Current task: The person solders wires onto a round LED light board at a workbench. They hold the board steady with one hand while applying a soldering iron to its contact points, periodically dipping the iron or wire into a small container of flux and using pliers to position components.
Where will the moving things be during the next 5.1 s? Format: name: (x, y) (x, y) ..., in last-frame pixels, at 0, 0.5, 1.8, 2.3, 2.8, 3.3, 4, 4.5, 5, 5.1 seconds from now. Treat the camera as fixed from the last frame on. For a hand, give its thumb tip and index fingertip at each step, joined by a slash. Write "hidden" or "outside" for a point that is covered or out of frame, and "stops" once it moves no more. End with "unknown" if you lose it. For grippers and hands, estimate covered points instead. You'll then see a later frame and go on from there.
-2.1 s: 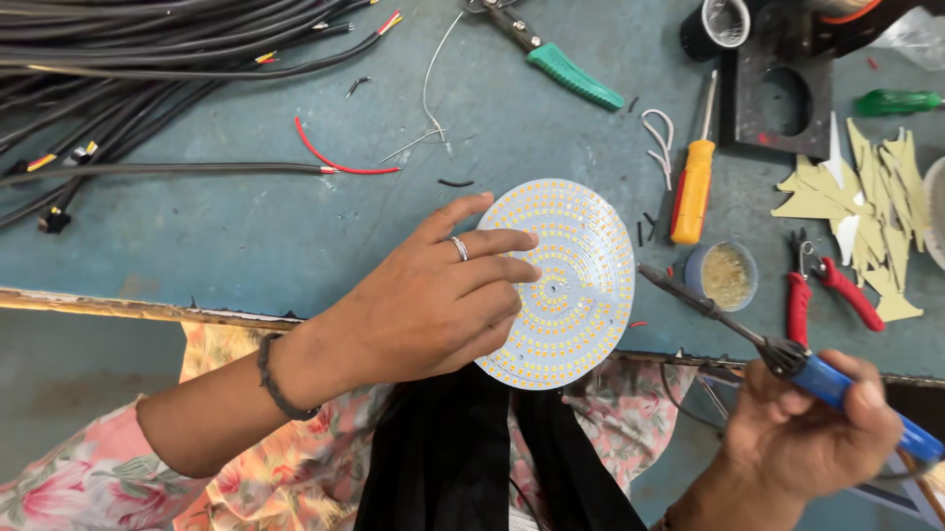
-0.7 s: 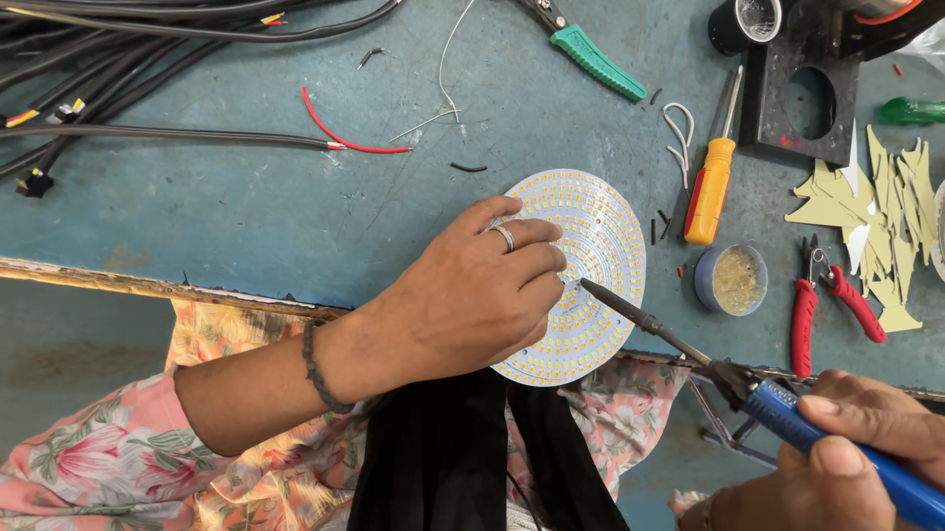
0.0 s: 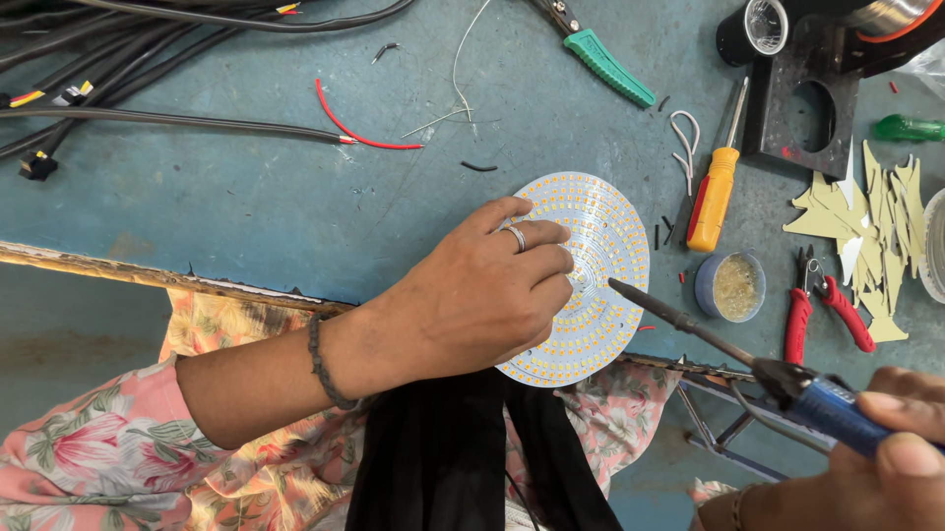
blue soldering iron: (793, 389) (757, 389) (786, 388) (766, 292) (778, 278) (677, 183) (627, 145) (873, 324) (849, 429) (874, 420)
round LED board: (570, 282) (567, 286) (565, 294) (560, 304) (560, 304) (560, 304) (560, 304) (560, 304) (560, 304) (559, 314)
long silver solder wire: (455, 62) (455, 62) (455, 62) (455, 62) (487, 3) (473, 27) (458, 27) outside (467, 48) (467, 48)
left hand: (542, 307)/(543, 292) (540, 309)/(536, 299) (531, 323)/(527, 310) (416, 117)/(456, 84) (460, 91)/(453, 64) (440, 80)/(430, 45) (427, 79)/(421, 40) (429, 66)/(422, 42) (521, 346)/(566, 305) (538, 349)/(575, 295)
right hand: (898, 439)/(874, 407) (844, 427)/(833, 389) (925, 430)/(913, 410) (905, 369)/(875, 363) (897, 333)/(846, 325) (766, 192)/(736, 191) (708, 135)/(692, 129) outside/(931, 356) (924, 451)/(883, 431) (940, 493)/(903, 441)

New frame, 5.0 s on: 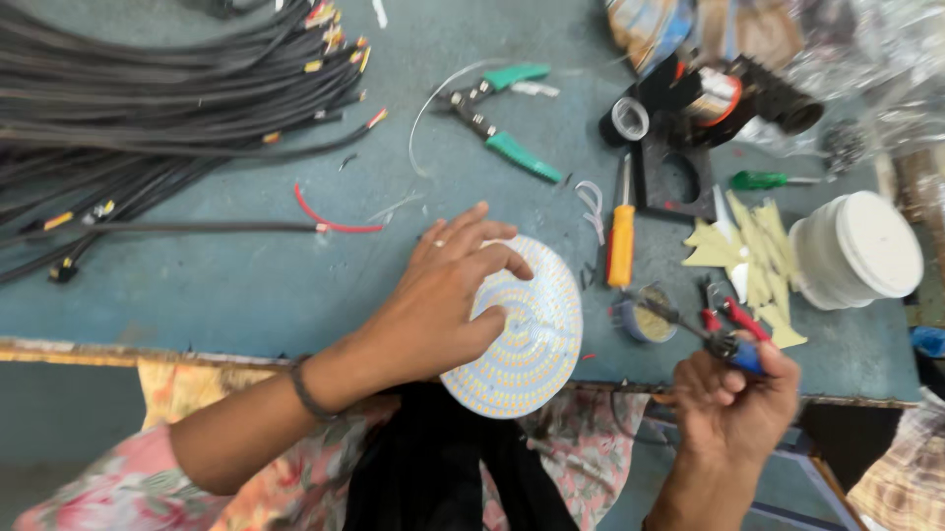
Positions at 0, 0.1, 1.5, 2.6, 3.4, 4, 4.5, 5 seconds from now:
blue soldering iron: (731, 350) (743, 339) (686, 358) (682, 339) (692, 340) (854, 186) hidden hidden
round LED board: (514, 324) (521, 320) (533, 308) (532, 307) (532, 308) (517, 315) (530, 314) (527, 309)
left hand: (494, 312)/(520, 275) (506, 315)/(525, 271) (516, 294)/(531, 234) (520, 292)/(529, 233) (518, 293)/(531, 234) (523, 297)/(534, 247) (539, 302)/(541, 270) (507, 310)/(510, 282)
right hand: (777, 353)/(748, 343) (791, 376)/(762, 348) (755, 368)/(750, 369) (733, 344)/(735, 345) (755, 357)/(739, 347) (894, 253)/(871, 242) (848, 155)/(827, 144) (535, 140)/(534, 100)

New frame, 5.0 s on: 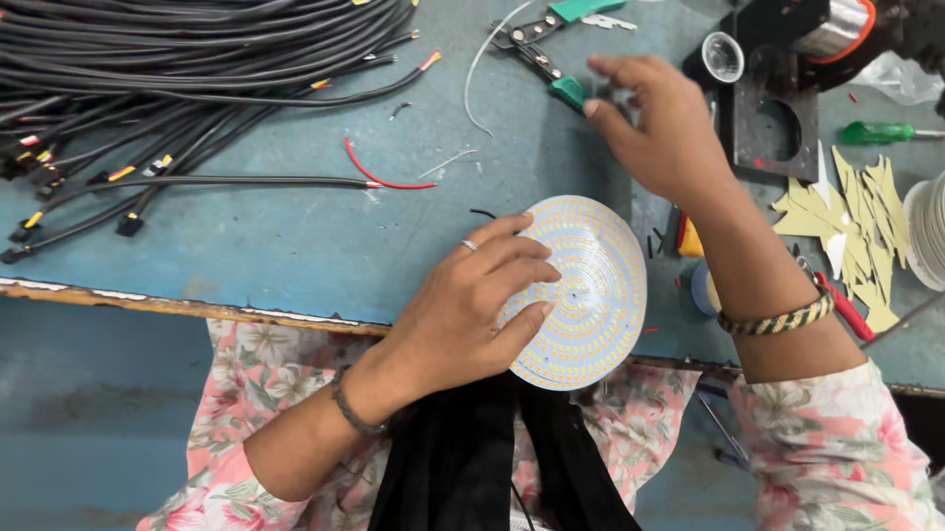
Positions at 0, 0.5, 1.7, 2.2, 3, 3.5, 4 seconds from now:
round LED board: (570, 295) (572, 287) (634, 328) (590, 301) (558, 276) (555, 269) (552, 269)
red-handled cutting pliers: (830, 292) (830, 292) (925, 361) (670, 315) (629, 286) (624, 277) (623, 279)
left hand: (545, 310)/(549, 278) (542, 301)/(548, 272) (608, 339)/(603, 323) (570, 315)/(566, 304) (550, 294)/(538, 283) stops
right hand: (591, 102)/(593, 50) (854, 171)/(853, 128) (909, 369)/(917, 330) (698, 347)/(661, 282) (687, 312)/(620, 256) (677, 297)/(618, 249) (687, 293)/(621, 252)

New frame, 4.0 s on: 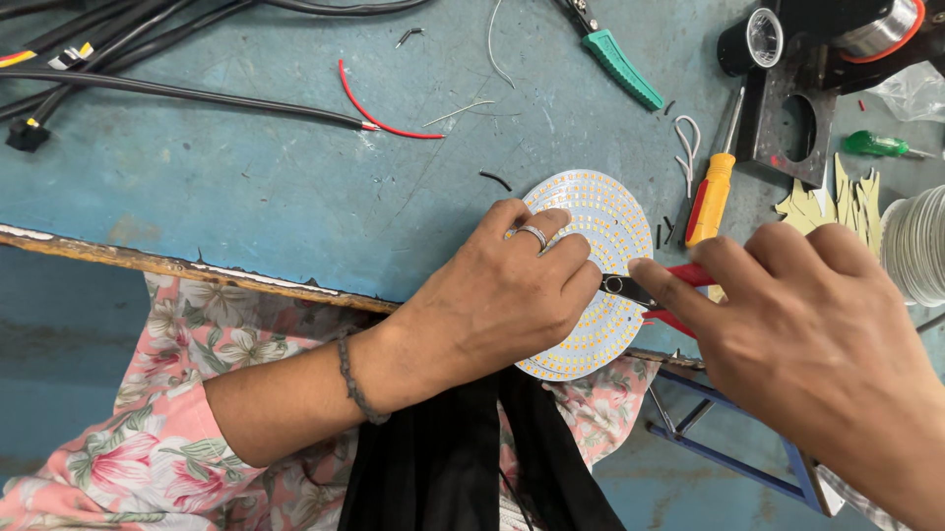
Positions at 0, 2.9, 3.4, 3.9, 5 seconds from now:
red-handled cutting pliers: (653, 295) (583, 421) (571, 428) hidden (619, 445)
right hand: (712, 315)/(649, 262) (618, 483)/(606, 411) (589, 446)/(582, 400) (702, 489)/(666, 449) (666, 494)/(644, 418)

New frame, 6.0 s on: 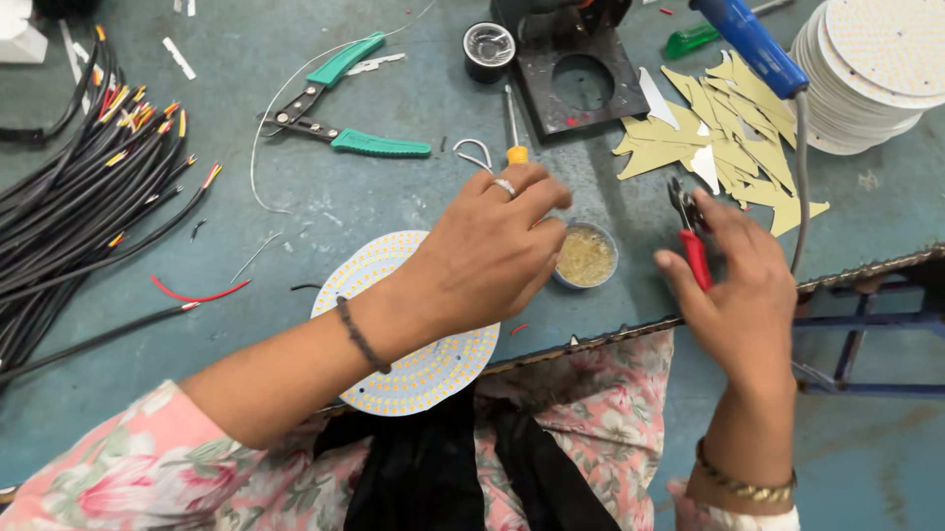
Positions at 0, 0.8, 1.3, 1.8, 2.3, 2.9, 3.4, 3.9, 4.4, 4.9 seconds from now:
blue soldering iron: (727, 15) (727, 15) (727, 15) (727, 15) (727, 15) (727, 15) (727, 15) (727, 15) (578, 97) (413, 188)
red-handled cutting pliers: (694, 233) (684, 206) stops
small blue flux container: (585, 257) (606, 275) (556, 344) (556, 362) (560, 355) (559, 342) (600, 288) (594, 240) stops
short thin wire piece: hidden (587, 302) (532, 339) (548, 375) (530, 385) (491, 373) hidden hidden hidden hidden
left hand: (547, 255)/(544, 239) (571, 320)/(562, 314) (528, 358)/(514, 350) (540, 393)/(532, 381) (509, 405)/(501, 396) (470, 395)/(459, 390) (440, 378)/(434, 372) (302, 332)/(290, 329) (125, 287)/(108, 281) (192, 182)/(189, 158)
right hand: (661, 260)/(699, 199) (588, 300)/(714, 214) (530, 381)/(665, 348) (533, 402)/(668, 385) (538, 402)/(674, 380) (535, 394)/(669, 315) (561, 331)/(688, 250) (709, 106)/(731, 63) (730, 122)/(741, 101) (434, 177)/(439, 171)

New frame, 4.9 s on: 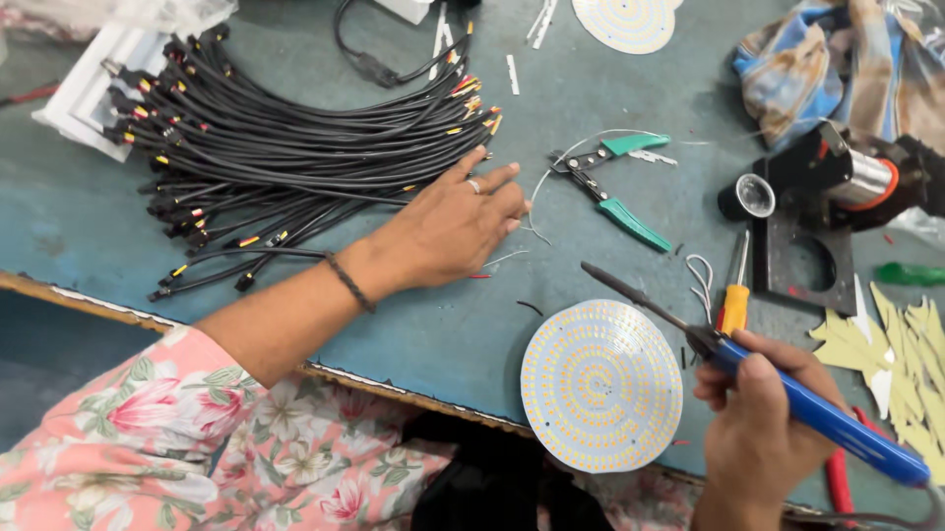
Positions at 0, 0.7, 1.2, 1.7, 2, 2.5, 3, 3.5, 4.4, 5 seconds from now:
blue soldering iron: (719, 350) (668, 289) (688, 281) (736, 300) (822, 462) outside (818, 522) (796, 519) outside (798, 493)
long silver solder wire: (539, 184) (533, 172) (534, 175) (534, 174) (519, 196) stops
left hand: (514, 227)/(520, 206) (503, 208)/(512, 191) (498, 214)/(503, 192) (499, 216)/(498, 201) (498, 227)/(497, 213) (565, 430)/(569, 419) (593, 424)/(595, 412) (596, 419)/(596, 406) (608, 424)/(603, 413) (603, 426)/(597, 416)
right hand: (762, 361)/(750, 349) (669, 264)/(665, 258) (685, 253)/(681, 252) (749, 285)/(733, 283) (887, 472)/(828, 463) outside outside/(835, 515) outside/(814, 517) outside (851, 517)/(847, 513)

